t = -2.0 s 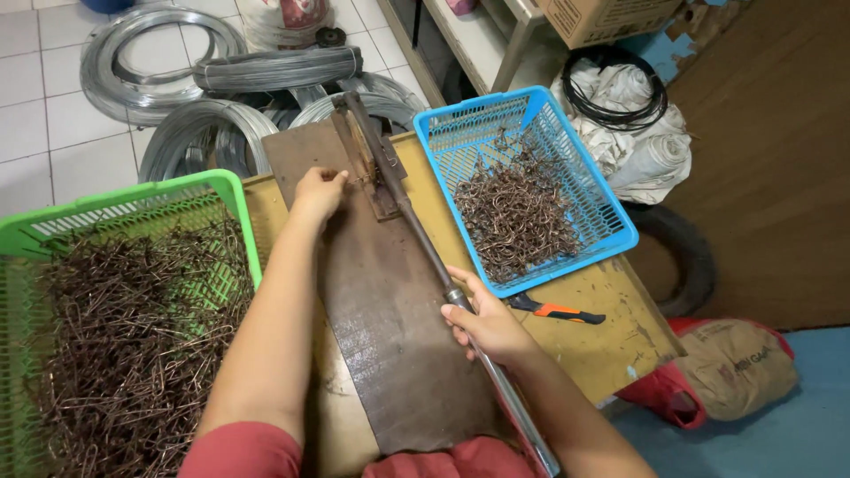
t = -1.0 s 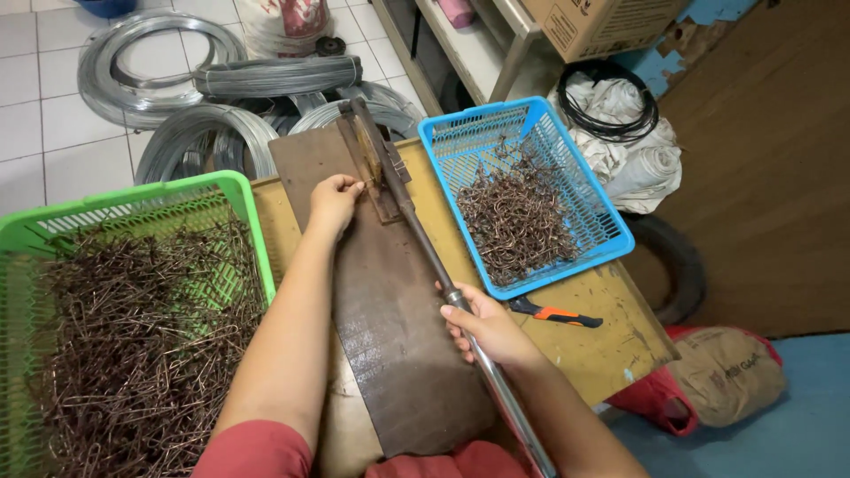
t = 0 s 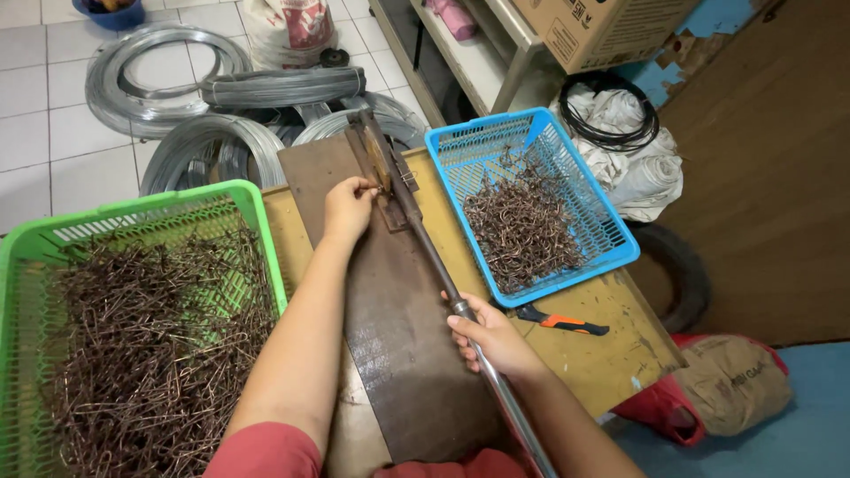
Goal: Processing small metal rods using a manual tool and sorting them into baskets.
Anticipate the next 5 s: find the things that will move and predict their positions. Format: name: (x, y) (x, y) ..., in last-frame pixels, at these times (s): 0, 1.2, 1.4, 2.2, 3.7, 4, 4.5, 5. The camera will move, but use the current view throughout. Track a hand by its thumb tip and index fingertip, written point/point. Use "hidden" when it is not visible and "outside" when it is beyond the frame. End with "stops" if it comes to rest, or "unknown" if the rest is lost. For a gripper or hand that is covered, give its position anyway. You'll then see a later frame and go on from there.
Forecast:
left hand: (374, 190)/(374, 186) (484, 230)/(469, 189) (503, 259)/(490, 216) (499, 262)/(489, 220) (498, 258)/(490, 212) (421, 215)/(407, 196) (370, 197)/(371, 192) (374, 200)/(377, 197)
right hand: (449, 320)/(448, 295) (439, 322)/(443, 301) (437, 322)/(444, 312) (444, 315)/(442, 296) (445, 319)/(444, 311) (448, 323)/(446, 310) (437, 330)/(437, 308) (449, 306)/(447, 280)

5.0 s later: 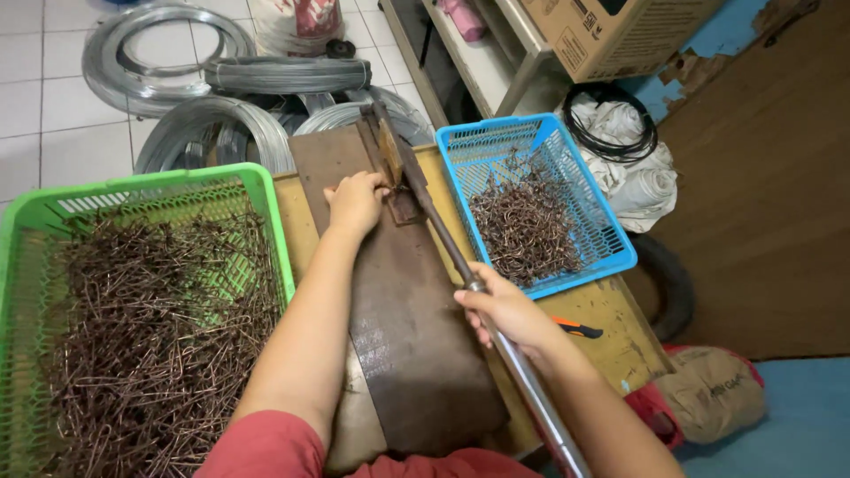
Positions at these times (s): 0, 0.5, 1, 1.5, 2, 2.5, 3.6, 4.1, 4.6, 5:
long metal press lever: (474, 285) (474, 296) (461, 308) (459, 310) (452, 307) (458, 321) (468, 301) stops
small bent copper-colored rod: (390, 190) (398, 198) (402, 199) (410, 201) hidden hidden hidden hidden hidden hidden
small bent copper-colored rod: hidden hidden hidden hidden hidden hidden hidden (231, 292) (222, 285) (269, 270)
left hand: (384, 191)/(387, 189) (392, 191)/(391, 190) (399, 183)/(392, 184) (417, 207)/(413, 188) (511, 250)/(497, 212) (495, 279)/(495, 251) (233, 326)/(249, 317) (221, 291)/(225, 279) (211, 276)/(225, 264) (269, 274)/(266, 258)
right hand: (458, 297)/(455, 272) (456, 304)/(457, 280) (442, 315)/(446, 292) (445, 318)/(441, 301) (438, 315)/(439, 310) (444, 318)/(451, 335) (452, 309)/(457, 262) (450, 310)/(457, 265) (451, 311)/(459, 271) (449, 313)/(458, 273)

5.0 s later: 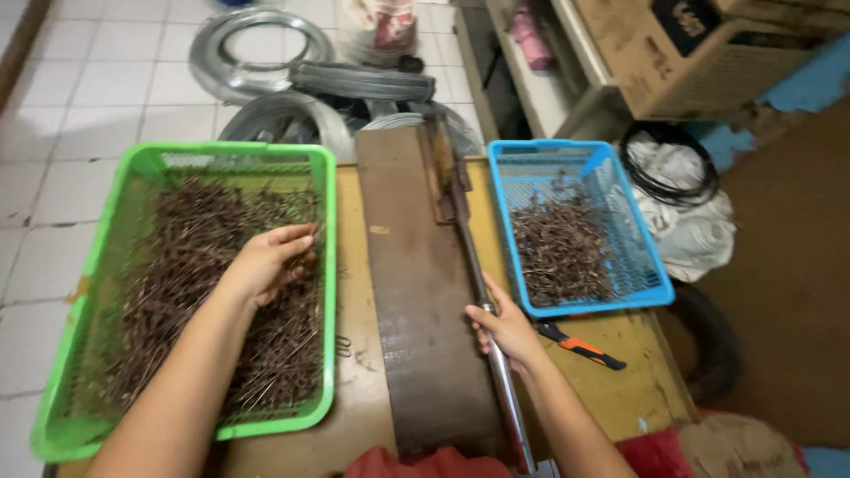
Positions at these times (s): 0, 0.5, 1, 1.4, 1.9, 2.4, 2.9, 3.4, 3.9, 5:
long metal press lever: (486, 308) (510, 247) (502, 261) (494, 285) (500, 288) (502, 285) (496, 291) (492, 293) (491, 286) (483, 291)
small bent copper-colored rod: (312, 239) (421, 184) (435, 181) (438, 177) (437, 180) (449, 179) (449, 178) (448, 179) (451, 172) (451, 172)
left hand: (312, 241)/(311, 228) (416, 183)/(411, 179) (434, 177)/(428, 173) (436, 171)/(431, 169) (426, 181)/(424, 183) (442, 177)/(439, 179) (443, 175)/(441, 178) (441, 176)/(440, 179) (539, 240)/(541, 210) (528, 260)/(532, 227)
right hand: (468, 309)/(483, 274) (496, 250)/(510, 215) (488, 267)/(499, 231) (481, 288)/(490, 258) (487, 289)/(497, 260) (489, 288)/(501, 259) (483, 288)/(491, 264) (479, 289)/(487, 265) (477, 286)/(485, 267) (464, 294)/(474, 299)

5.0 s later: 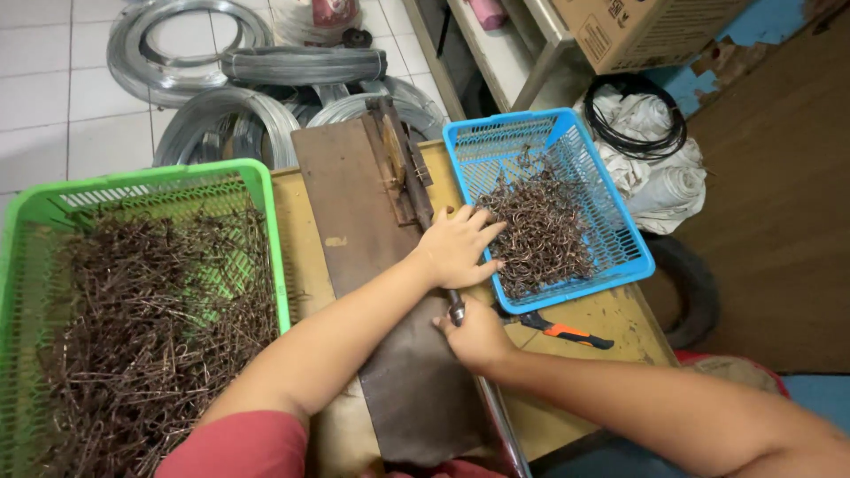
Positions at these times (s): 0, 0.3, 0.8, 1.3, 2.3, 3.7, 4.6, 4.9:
long metal press lever: (456, 307) (453, 308) (454, 309) (455, 310) (456, 317) (481, 272) (463, 316) (464, 317)
small bent copper-colored rod: (401, 179) (401, 179) (401, 179) (401, 179) (390, 184) (398, 198) (384, 180) (394, 178)
left hand: (499, 265)/(500, 226) (496, 266)/(503, 224) (496, 263)/(509, 218) (496, 265)/(506, 216) (382, 190)/(385, 174) (397, 199)/(396, 201) (377, 168)/(385, 165) (390, 196)/(390, 161)
right hand: (435, 313)/(447, 316) (434, 314)/(445, 316) (436, 314)/(447, 315) (436, 311)/(445, 310) (441, 319)/(450, 325) (463, 278)/(473, 223) (444, 322)/(456, 281) (436, 324)/(453, 284)

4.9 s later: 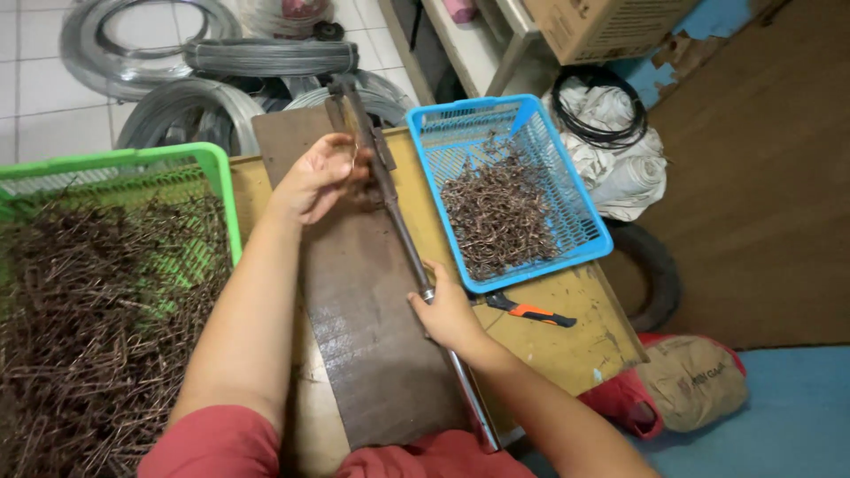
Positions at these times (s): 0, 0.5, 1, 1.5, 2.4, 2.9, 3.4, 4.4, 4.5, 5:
small bent copper-colored rod: hidden hidden hidden hidden (186, 283) (156, 279) (170, 280) (119, 256) (120, 257) (133, 258)
left hand: (350, 173)/(350, 138) (509, 219)/(510, 191) (430, 280)/(429, 231) (189, 268)/(182, 248) (199, 295)/(197, 280) (173, 278)/(181, 264) (191, 295)/(197, 262) (149, 264)/(140, 233) (152, 265)/(142, 233) (160, 266)/(149, 236)
right hand: (400, 300)/(418, 261) (406, 296)/(425, 266) (405, 304)/(417, 276) (411, 297)/(415, 283) (414, 297)/(416, 279) (411, 297)/(412, 280) stops

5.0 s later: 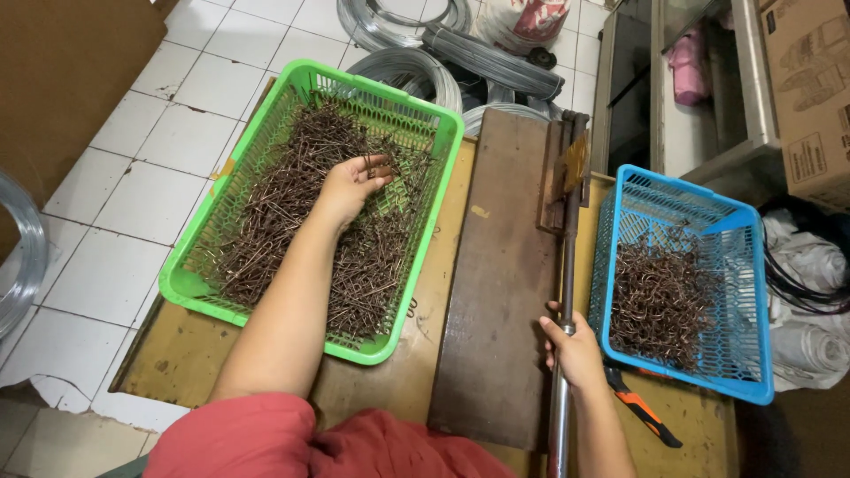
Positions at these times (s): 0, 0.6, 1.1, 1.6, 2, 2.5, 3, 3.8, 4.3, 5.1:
long metal press lever: (566, 327) (565, 331) (611, 296) (596, 307) (602, 308) (589, 313) (571, 324) (566, 323) (569, 321) (559, 325)
small bent copper-colored rod: (371, 167) (441, 189) (521, 184) (540, 181) (539, 184) (543, 186) (548, 187) (554, 189) (575, 190) (575, 190)
left hand: (384, 183)/(387, 157) (438, 194)/(444, 183) (517, 186)/(523, 181) (535, 182)/(541, 175) (534, 185)/(537, 176) (537, 189)/(543, 180) (546, 194)/(548, 183) (546, 189)/(549, 181) (651, 310)/(664, 271) (629, 320)/(645, 282)
right hand: (543, 319)/(546, 306) (547, 323)/(571, 297) (594, 302)/(607, 266) (578, 315)/(596, 278) (582, 314)/(597, 277) (569, 318)/(588, 281) (556, 325)/(576, 293) (551, 322)/(571, 292) (549, 321)/(564, 302) (545, 313)/(556, 321)

